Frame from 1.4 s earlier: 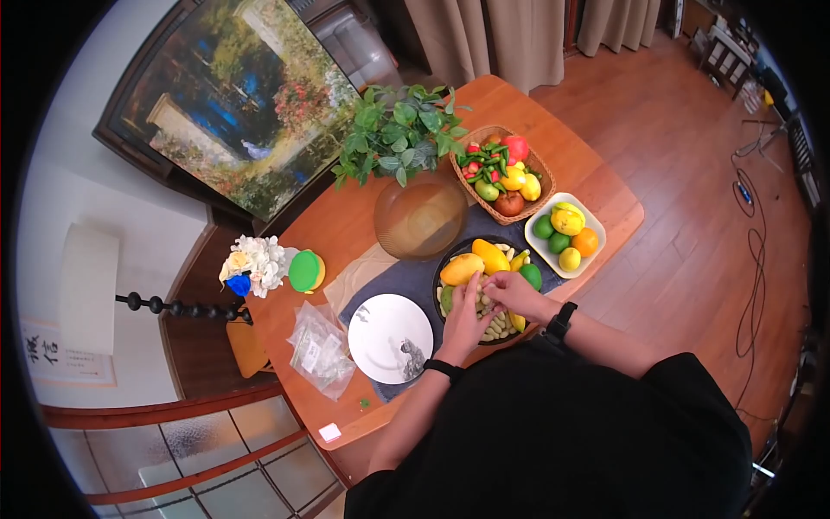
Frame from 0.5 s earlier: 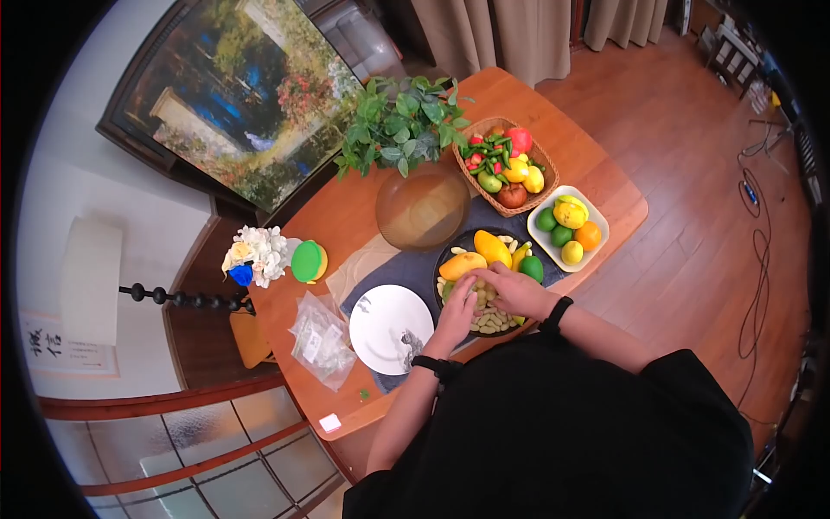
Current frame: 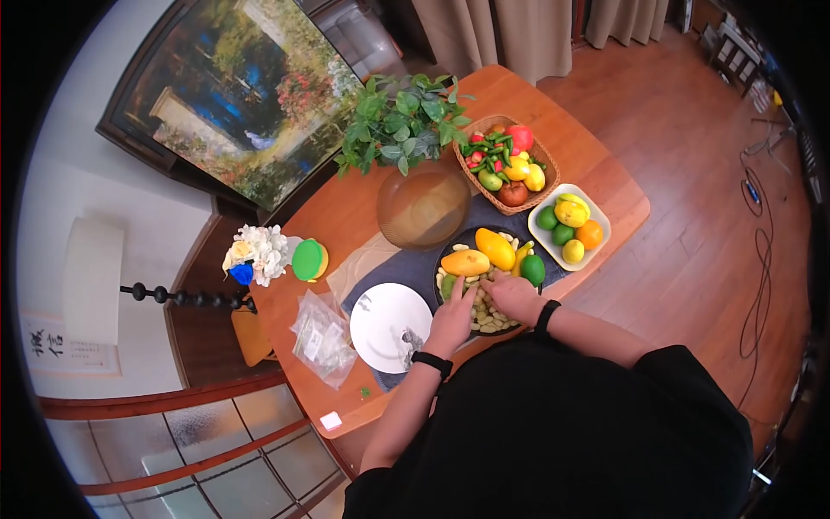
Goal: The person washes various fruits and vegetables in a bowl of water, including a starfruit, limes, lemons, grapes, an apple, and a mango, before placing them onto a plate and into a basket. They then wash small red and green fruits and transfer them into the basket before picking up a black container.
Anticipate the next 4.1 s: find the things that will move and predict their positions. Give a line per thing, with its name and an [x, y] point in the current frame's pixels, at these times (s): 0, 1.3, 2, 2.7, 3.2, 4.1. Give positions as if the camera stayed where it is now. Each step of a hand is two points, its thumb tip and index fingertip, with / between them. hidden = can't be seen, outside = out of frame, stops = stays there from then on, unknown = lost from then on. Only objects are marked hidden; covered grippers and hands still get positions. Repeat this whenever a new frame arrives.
bunch of green grapes: [480, 296] [475, 284] [476, 281] [483, 276] [470, 279] [371, 312]
left hand: [467, 315]/[472, 287] [457, 298]/[468, 275] [472, 305]/[486, 299] [470, 293]/[484, 292] [441, 290]/[457, 286] [360, 323]/[360, 313]
right hand: [493, 298]/[490, 288] [496, 293]/[496, 281] [496, 281]/[492, 275] [491, 259]/[483, 262] [481, 263]/[475, 268] [479, 280]/[474, 279]

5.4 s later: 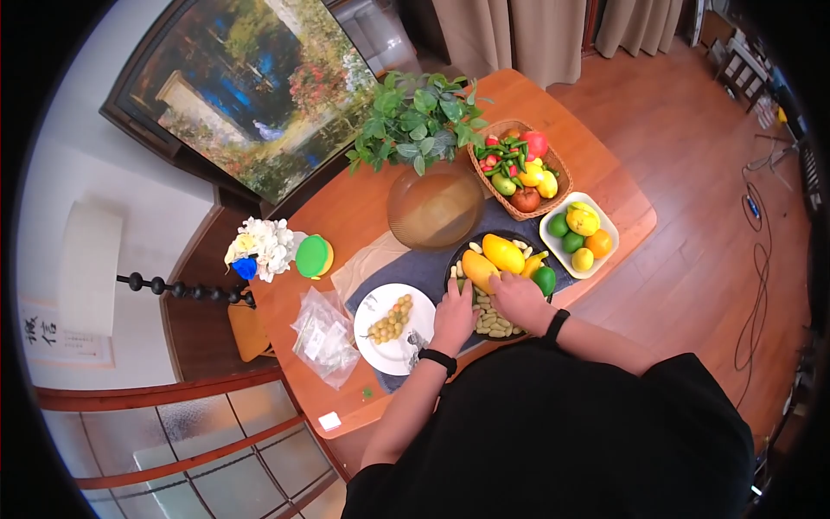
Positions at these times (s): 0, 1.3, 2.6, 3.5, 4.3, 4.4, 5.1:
peanuts in shells: [493, 319] [492, 314] [487, 299] [409, 330] stops
left hand: [477, 309]/[468, 281] [473, 312]/[472, 301] [479, 269]/[495, 276] [392, 324]/[405, 315] [387, 333]/[389, 334] [395, 334]/[395, 334] [488, 309]/[486, 293]
right hand: [498, 299]/[496, 282] [512, 295]/[502, 283] [487, 291]/[476, 279] [401, 317]/[400, 321] [465, 297]/[458, 297] [507, 274]/[501, 273] [492, 296]/[493, 289]

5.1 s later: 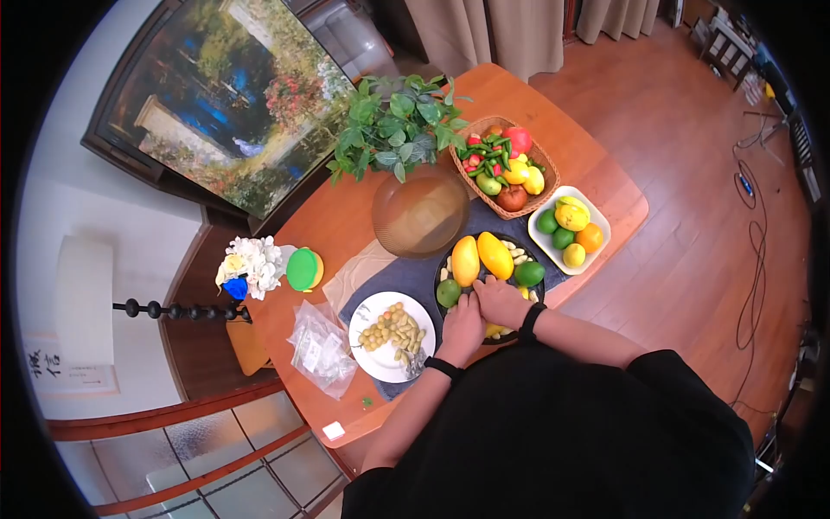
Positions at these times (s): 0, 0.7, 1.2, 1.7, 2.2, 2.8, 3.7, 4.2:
peanuts in shells: [406, 336] [406, 336] [406, 336] [397, 352] [399, 341] stops
yellow banana: [498, 328] [498, 328] [498, 328] [498, 328] [498, 328] [498, 328] [468, 320] [495, 264]
left hand: [479, 314]/[476, 298] [484, 299]/[473, 288] [433, 307]/[431, 302] [379, 344]/[386, 337] [368, 354]/[369, 350] [346, 386]/[340, 388] [383, 350]/[377, 342] [405, 345]/[403, 334]
right hand: [483, 301]/[484, 293] [475, 294]/[471, 299] [430, 303]/[428, 306] [381, 338]/[383, 343] [387, 328]/[389, 332] [514, 295]/[507, 294] [494, 328]/[490, 315] [516, 290]/[515, 271]

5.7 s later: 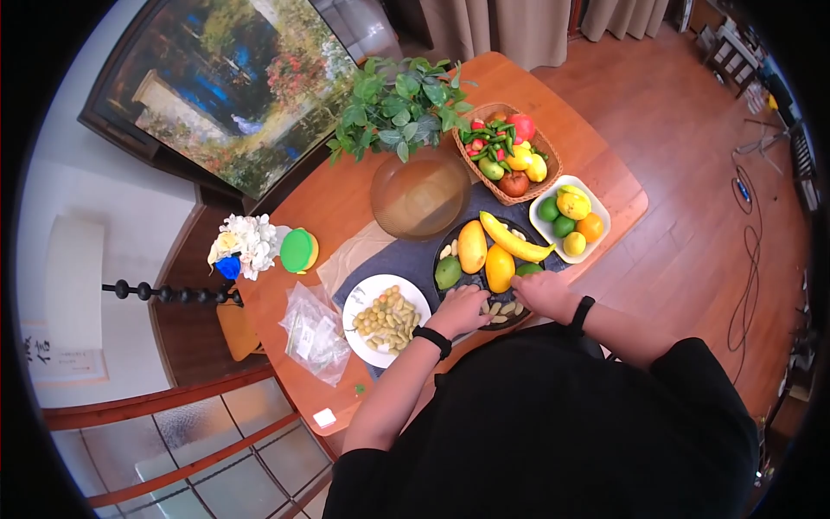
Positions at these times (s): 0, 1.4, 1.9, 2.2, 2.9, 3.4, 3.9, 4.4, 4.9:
peanuts in shells: [396, 327] [472, 311] [472, 286] [410, 290] [370, 308] [395, 324] stops
left hand: [491, 318]/[488, 298] [474, 301]/[477, 306] [467, 286]/[472, 280] [406, 288]/[412, 280] [345, 288]/[360, 291] [326, 315]/[329, 309] [340, 318]/[340, 312] [354, 310]/[356, 303] [396, 285]/[398, 276]
right hand: [520, 296]/[523, 290] [466, 320]/[465, 313] [465, 308]/[460, 290] [408, 308]/[405, 286] [374, 300]/[362, 295] [376, 278]/[369, 281] [372, 272]/[363, 267] [369, 286]/[362, 285] [483, 263]/[475, 253]

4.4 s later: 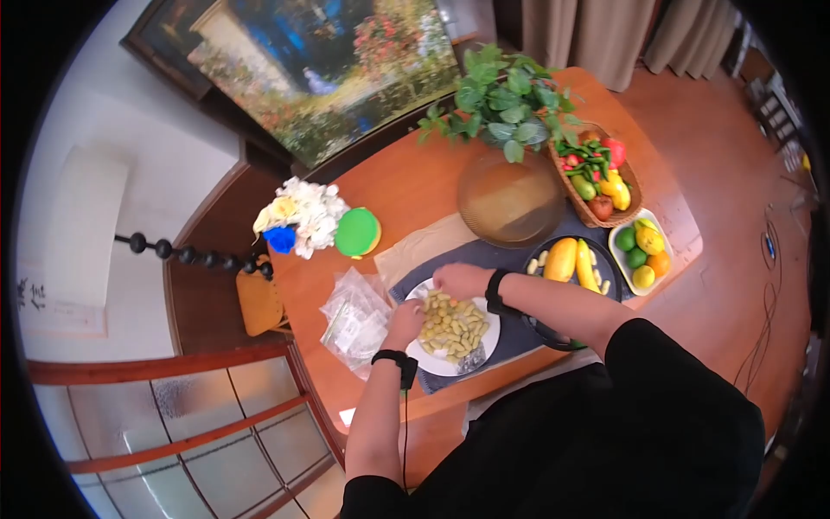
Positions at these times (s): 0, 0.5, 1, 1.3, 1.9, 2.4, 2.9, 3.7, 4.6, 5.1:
left hand: [420, 310]/[422, 301] [489, 293]/[491, 283] [556, 279]/[560, 273] [547, 271]/[552, 264] [552, 267]/[555, 257] [559, 273]/[563, 273] [595, 336]/[600, 329] [587, 340]/[588, 337] [577, 311]/[580, 300] [473, 321]/[467, 313]
right hand: [447, 287]/[437, 285] [592, 286]/[583, 275] [605, 265]/[602, 263] [601, 279]/[599, 274] [599, 311]/[594, 299] [622, 297]/[612, 280] [610, 295]/[599, 286] [614, 310]/[601, 299] [609, 318]/[596, 315] [595, 333]/[592, 331]

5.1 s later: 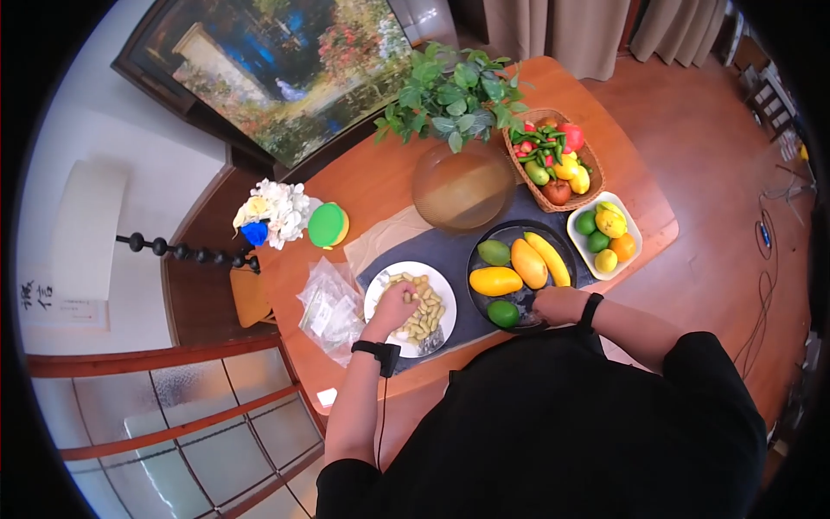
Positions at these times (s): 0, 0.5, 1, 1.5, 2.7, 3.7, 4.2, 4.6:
dull green mango: [494, 253] [494, 253] [494, 253] [494, 253] hidden [442, 276] [380, 339] [392, 334]
bright green lime: [503, 313] [503, 313] [503, 313] hidden [516, 307] [494, 269] [435, 307] [428, 318]
left hand: [421, 302]/[416, 295] [404, 308]/[402, 291] [398, 319]/[387, 302] [419, 341]/[418, 343] [499, 267]/[499, 254] [451, 282]/[443, 262] [388, 338]/[373, 332] [396, 338]/[375, 332]
right hand: [546, 316]/[543, 314] [538, 315]/[533, 313] [421, 308]/[417, 303] [407, 311]/[400, 308] [536, 316]/[525, 298] [501, 285]/[492, 256] [435, 321]/[427, 303] [430, 330]/[423, 313]

